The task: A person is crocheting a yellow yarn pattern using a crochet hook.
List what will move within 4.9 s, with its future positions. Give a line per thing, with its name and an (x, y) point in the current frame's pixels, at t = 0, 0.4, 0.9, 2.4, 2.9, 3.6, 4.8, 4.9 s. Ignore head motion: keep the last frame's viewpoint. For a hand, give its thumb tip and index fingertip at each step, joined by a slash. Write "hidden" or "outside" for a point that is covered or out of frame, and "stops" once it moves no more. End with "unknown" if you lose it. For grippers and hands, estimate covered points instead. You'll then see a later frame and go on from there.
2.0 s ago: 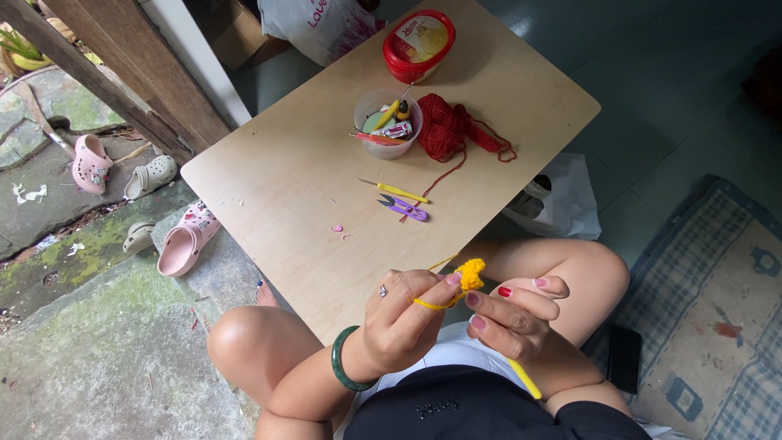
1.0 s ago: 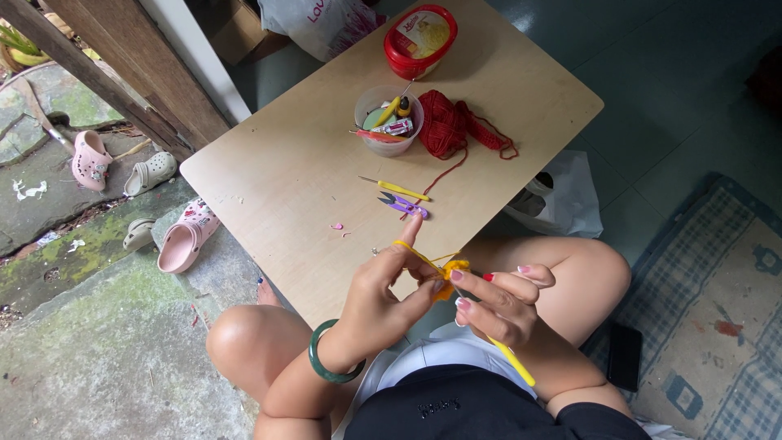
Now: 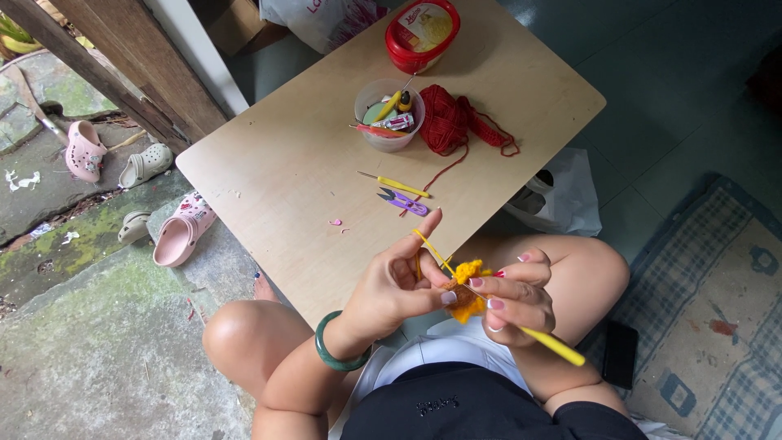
yellow-handled crochet hook: (525, 329) (504, 343) (524, 331) (509, 278) (513, 269) (515, 264) (536, 278) (537, 276)
yellow crocheted sunflower with brown center: (467, 290) (479, 296) (463, 289) (433, 270) (434, 254) (436, 264) (434, 273) (435, 274)
left hand: (455, 307)/(435, 213) (468, 321)/(448, 225) (454, 303)/(430, 211) (453, 283)/(447, 207) (461, 266)/(437, 197) (462, 283)/(447, 202) (448, 302)/(464, 221) (449, 303)/(467, 225)
right hand: (488, 326)/(488, 311) (472, 327)/(474, 324) (484, 328)/(484, 313) (492, 281)/(476, 279) (497, 267)/(486, 262) (504, 268)/(490, 267) (505, 292)/(494, 288) (506, 290)/(493, 288)

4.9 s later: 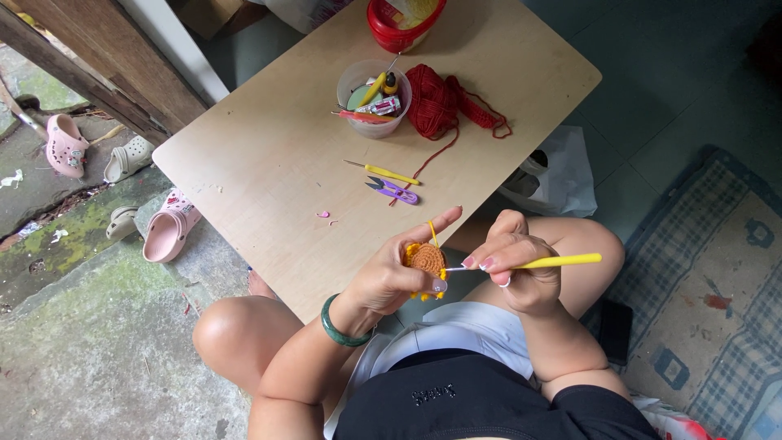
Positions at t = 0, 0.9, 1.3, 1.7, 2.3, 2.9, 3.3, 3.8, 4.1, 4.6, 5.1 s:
yellow-handled crochet hook: (528, 263) (509, 236) (492, 209) (435, 189) (313, 189) (291, 197) (296, 195) (298, 185) (306, 184) (309, 179) (291, 184)
yellow crocheted sunflower with brown center: (424, 264) (429, 245) (445, 254) (431, 254) (369, 231) (352, 223) (360, 214) (368, 190) (372, 181) (377, 181) (366, 182)
left hand: (439, 294)/(456, 212) (462, 259)/(446, 221) (439, 231)/(445, 233) (438, 242)/(437, 237) (361, 217)/(360, 221) (342, 211)/(343, 216) (347, 207)/(348, 209) (354, 188)/(353, 185) (358, 184)/(356, 179) (365, 180)/(361, 175) (350, 181)/(348, 177)
right hand: (496, 279)/(484, 277) (490, 241)/(478, 240) (487, 213)/(469, 221) (426, 218)/(423, 224) (367, 221)/(367, 204) (356, 217)/(358, 204) (374, 182)/(368, 184) (404, 168)/(396, 153) (380, 181)/(392, 184) (384, 178)/(384, 172) (388, 177)/(388, 160)

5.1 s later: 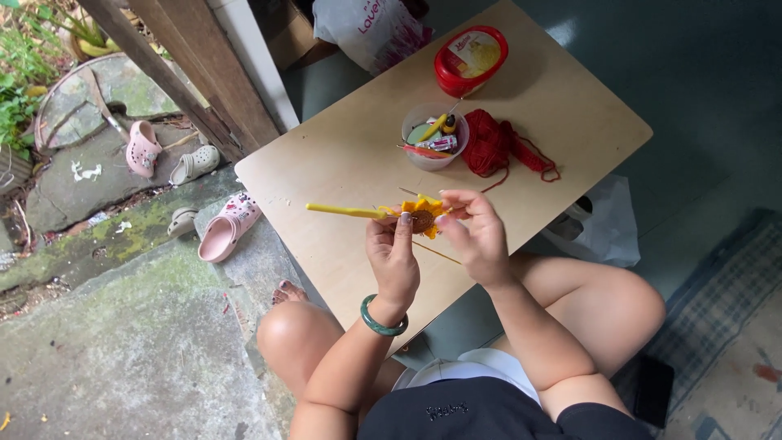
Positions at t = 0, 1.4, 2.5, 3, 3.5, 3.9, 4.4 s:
yellow-handled crochet hook: (354, 211) (375, 218) (388, 225) (393, 226) (390, 226) (399, 238) (398, 237)
yellow crocheted sunflower with brown center: (422, 218) (425, 228) (437, 226) (445, 229) (439, 225) (458, 235) (454, 238)
left hand: (408, 214)/(406, 211) (412, 220)/(404, 227) (423, 225)/(414, 229) (430, 230)/(419, 233) (425, 226)/(415, 229) (447, 240)/(434, 240) (444, 242)/(432, 241)
right hand: (443, 215)/(444, 199) (428, 256)/(440, 243) (441, 243)/(456, 232) (427, 248)/(469, 209) (448, 245)/(446, 219) (457, 241)/(460, 240) (456, 243)/(461, 238)

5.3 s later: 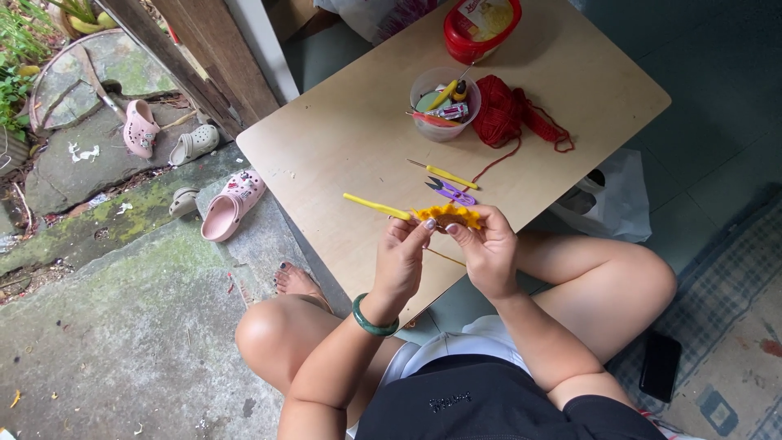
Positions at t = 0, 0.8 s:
yellow-handled crochet hook: (385, 209) (441, 220)
yellow crocheted sunflower with brown center: (447, 219) (438, 276)
left hand: (435, 221)/(426, 217) (431, 269)/(429, 267)
right hand: (445, 228)/(455, 210) (432, 235)/(433, 226)

